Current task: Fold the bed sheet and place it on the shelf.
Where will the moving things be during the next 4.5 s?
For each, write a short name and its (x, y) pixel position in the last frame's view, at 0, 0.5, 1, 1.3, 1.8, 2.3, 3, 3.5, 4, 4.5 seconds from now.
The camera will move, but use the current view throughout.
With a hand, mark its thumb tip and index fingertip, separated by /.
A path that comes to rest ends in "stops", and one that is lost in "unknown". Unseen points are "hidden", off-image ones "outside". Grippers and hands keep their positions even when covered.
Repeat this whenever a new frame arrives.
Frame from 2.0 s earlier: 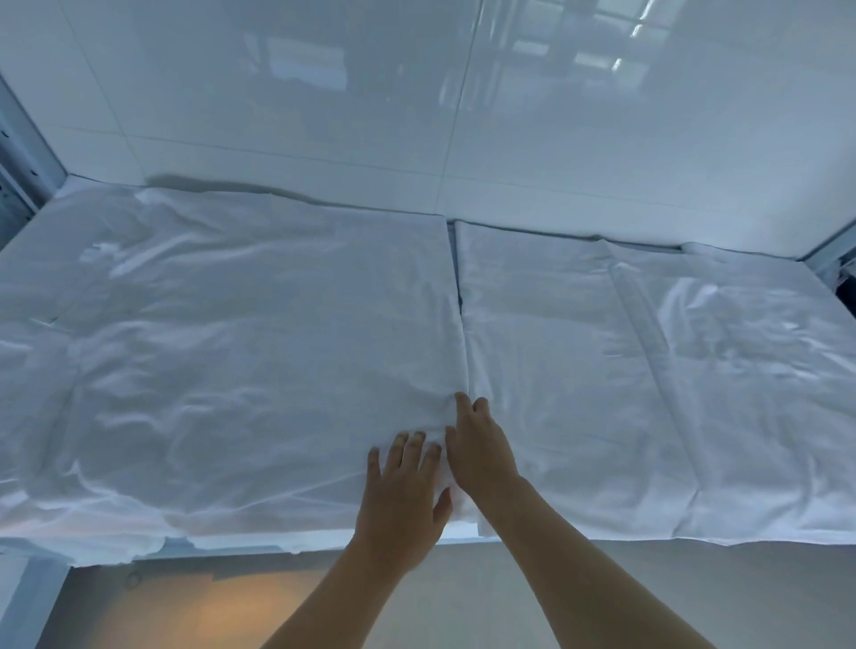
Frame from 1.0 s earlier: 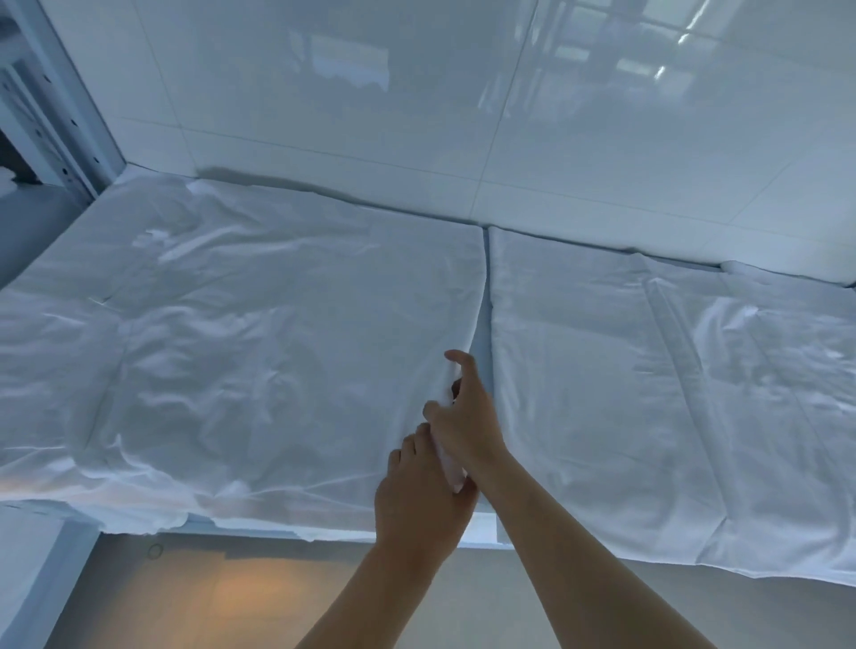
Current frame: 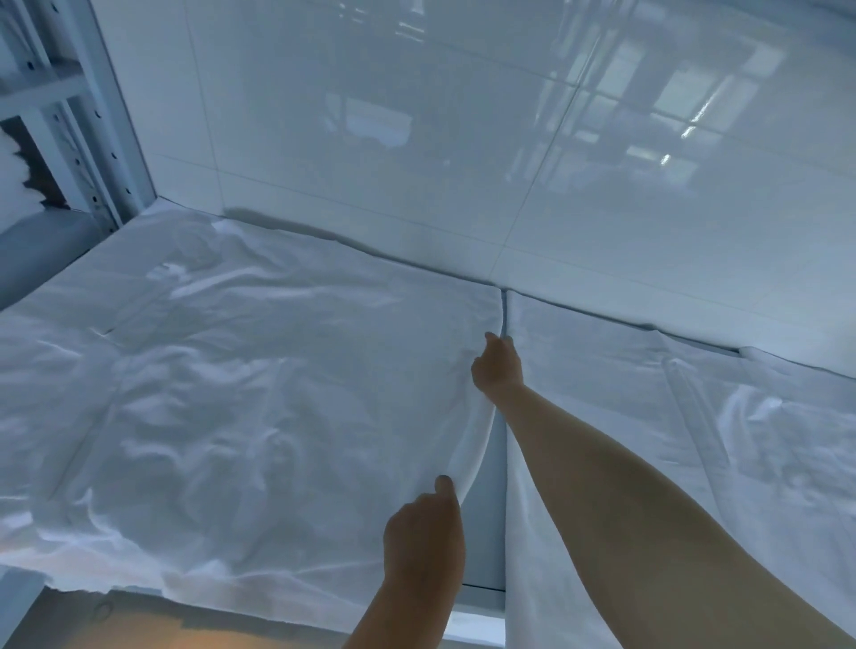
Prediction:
white bed sheet: (261, 408) (195, 384) (144, 377) (139, 370) (133, 372) (211, 395) (280, 405) (256, 409) (224, 391) (235, 399)
left hand: (444, 505)/(444, 480) (368, 462)/(364, 458) (32, 379)/(38, 382) outside (27, 465)/(43, 415) (175, 520)/(177, 458) (138, 488)/(118, 442) (125, 488)/(124, 484) (14, 414)/(13, 426) (6, 423)/outside
right hand: (487, 359)/(490, 341) (436, 296)/(434, 276) (213, 208)/(207, 197) (27, 219)/(52, 181) (120, 353)/(145, 319) (245, 393)/(264, 356) (194, 345)/(222, 336) (238, 336)/(243, 329) (210, 249)/(209, 266) (162, 338)/(179, 310)

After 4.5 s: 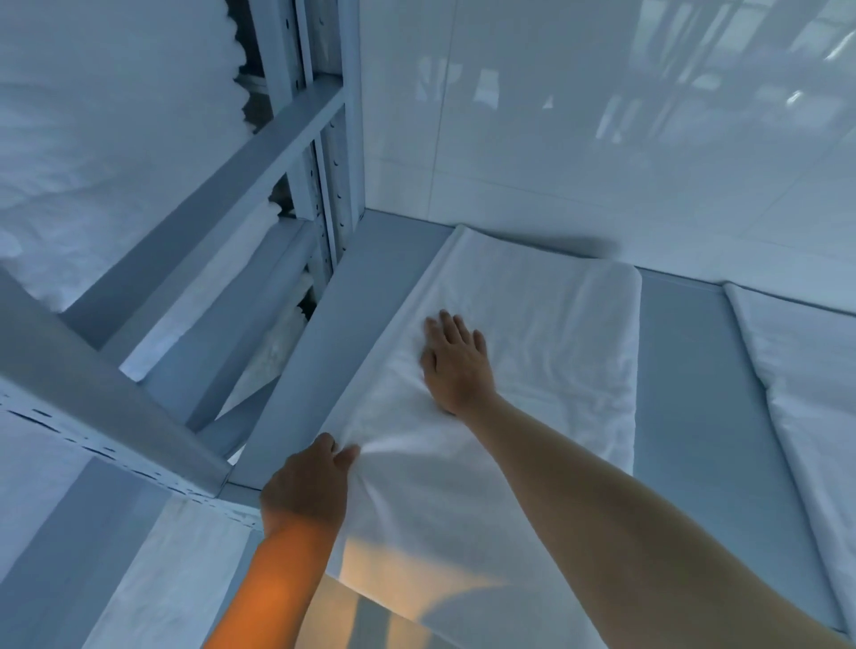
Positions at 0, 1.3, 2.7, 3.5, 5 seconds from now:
white bed sheet: (495, 408) (555, 450) (578, 488) (717, 339) (582, 479)
left hand: (351, 438)/(333, 462) (569, 475)/(559, 424) (544, 616)/(577, 517) (666, 295)/(734, 249) (609, 492)/(593, 447)
right hand: (430, 350)/(433, 321) (619, 458)/(615, 410) (652, 648)/(654, 530) outside/(843, 285) (653, 458)/(673, 411)

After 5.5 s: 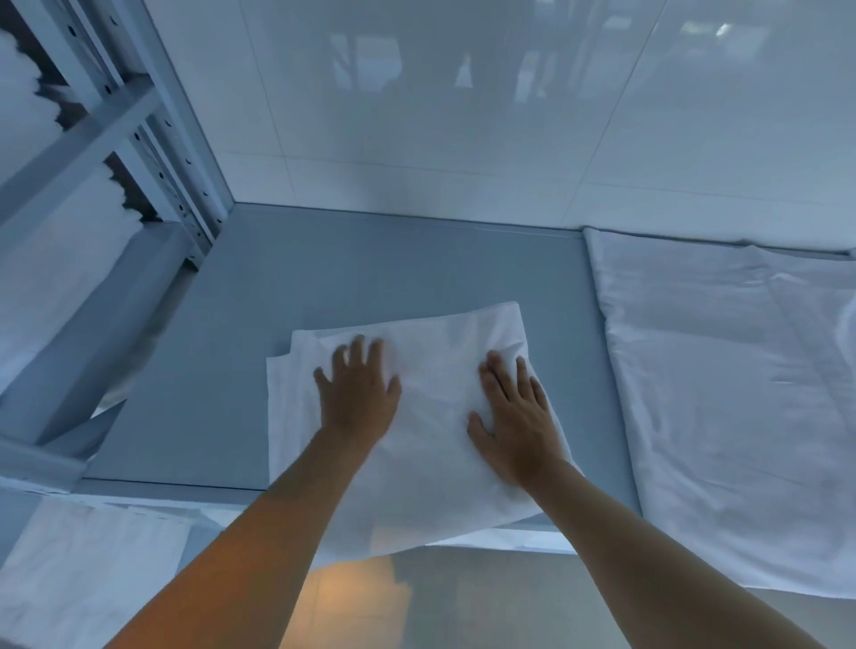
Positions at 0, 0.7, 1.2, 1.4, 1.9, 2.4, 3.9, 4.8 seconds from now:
white bed sheet: (415, 428) (411, 429) (397, 434) (398, 434) (396, 430) (401, 421) (399, 373) (261, 337)
left hand: (392, 377)/(372, 347) (312, 381)/(309, 356) (305, 400)/(302, 382) (340, 416)/(327, 380) (410, 464)/(411, 418) (400, 454)/(404, 406) (366, 432)/(370, 389) (217, 382)/(220, 353)
right hand: (475, 414)/(489, 369) (479, 406)/(507, 356) (452, 391)/(466, 345) (451, 365)/(470, 326) (458, 372)/(480, 337) (459, 409)/(448, 361) (436, 431)/(452, 382) (273, 386)/(297, 345)

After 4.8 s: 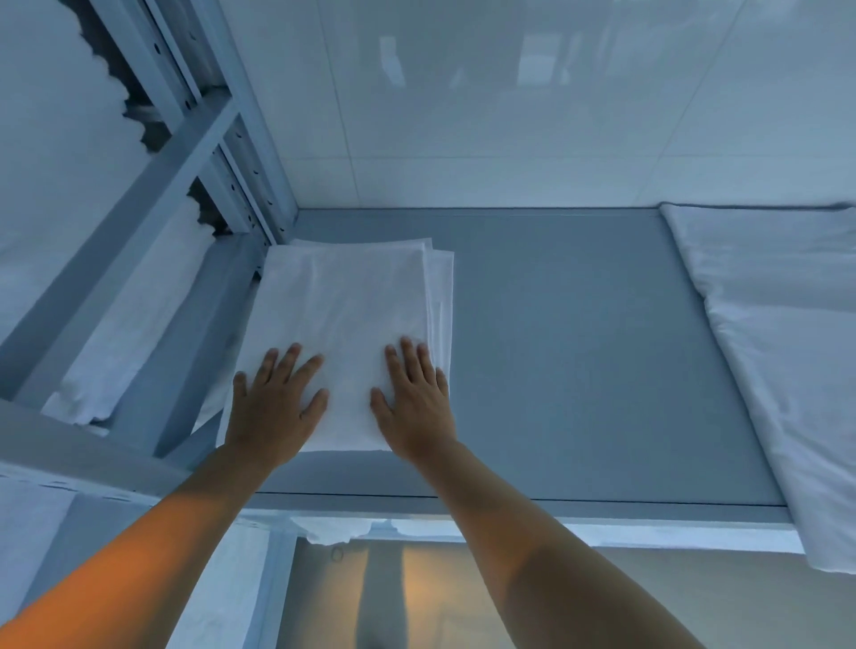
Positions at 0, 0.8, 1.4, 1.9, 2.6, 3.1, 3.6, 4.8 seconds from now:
white bed sheet: (348, 341) (717, 293) stops
white bed sheet: (789, 355) (789, 355) outside outside (790, 390) (771, 387) (744, 364) outside
left hand: (322, 389)/(316, 359) (830, 429)/(810, 382) (827, 449)/(801, 403) (703, 451)/(684, 405) (604, 452)/(577, 412) (585, 464)/(546, 433) (567, 459)/(519, 434) (848, 434)/(835, 439)
right hand: (377, 389)/(393, 346) outside outside (741, 439)/(748, 394) (645, 438)/(654, 393) (590, 390)/(588, 360) (509, 317)/(522, 298) (686, 244)/(668, 230)

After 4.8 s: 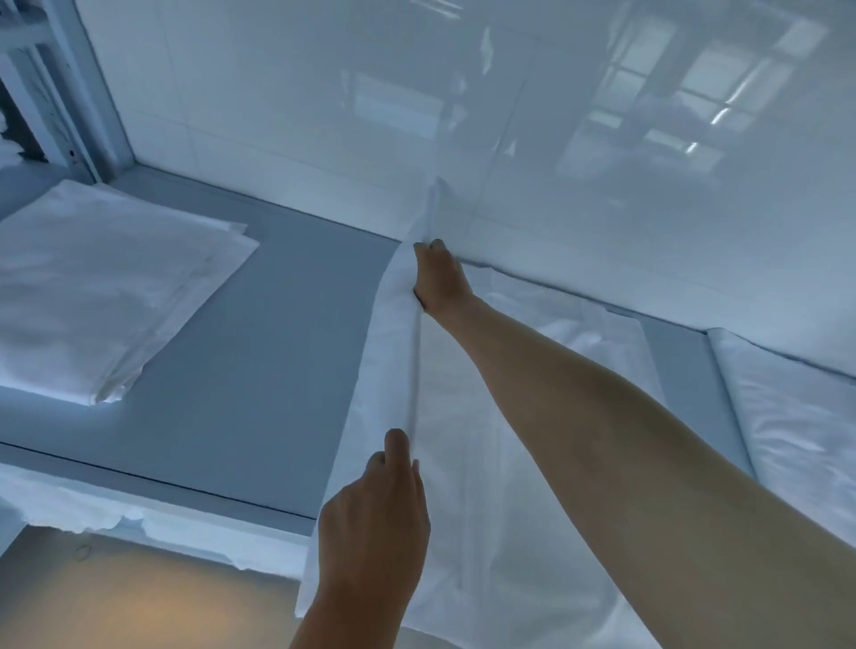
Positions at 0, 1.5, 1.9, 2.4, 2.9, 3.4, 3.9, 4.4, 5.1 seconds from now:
white bed sheet: (502, 448) (616, 490) (622, 511) (607, 515) (613, 528) (610, 530) (688, 544) (677, 413) (608, 481)
left hand: (417, 457)/(400, 458) (574, 511)/(551, 463) (566, 561)/(550, 517) (558, 507)/(544, 456) (513, 629)/(535, 544) (494, 604)/(538, 532) (578, 433)/(616, 388) (539, 482)/(596, 433) (568, 535)/(558, 488)
right hand: (432, 281)/(423, 265) (620, 433)/(624, 399) (638, 515)/(641, 469) (627, 515)/(628, 468) (636, 648)/(634, 551) outside/(632, 549) (738, 477)/(716, 412) (717, 530)/(691, 454) (592, 487)/(588, 439)

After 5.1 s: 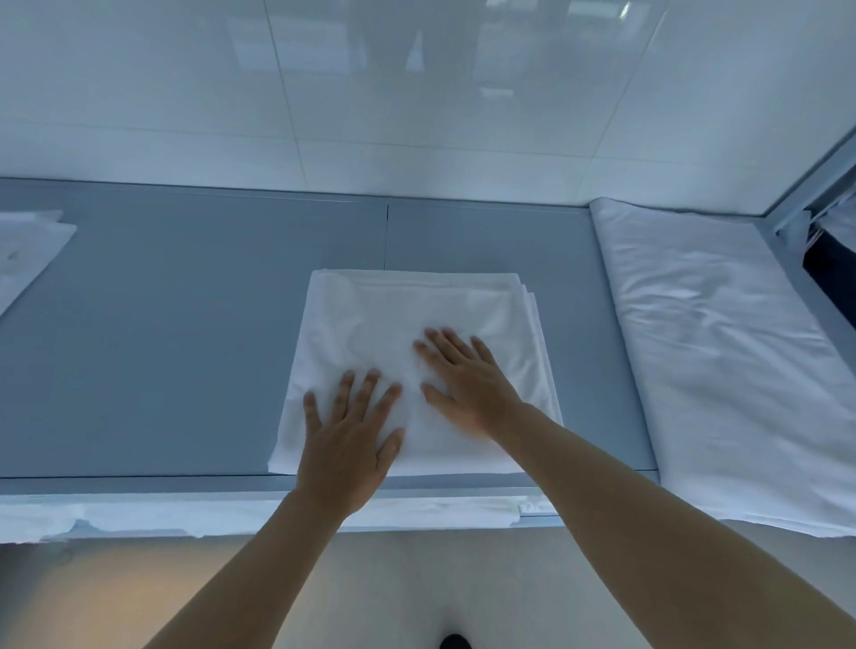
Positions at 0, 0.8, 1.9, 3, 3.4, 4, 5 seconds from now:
white bed sheet: (24, 252) (24, 252) (24, 252) (24, 252) outside outside outside
white bed sheet: (417, 372) (318, 375) (201, 354) outside outside outside outside
left hand: (395, 432)/(392, 391) (273, 412)/(273, 376) (167, 360)/(154, 328) outside outside outside (22, 296)/(29, 265)
right hand: (427, 382)/(423, 339) (291, 420)/(334, 382) (286, 354)/(314, 329) outside outside (7, 308)/(43, 280) (166, 303)/(192, 248)

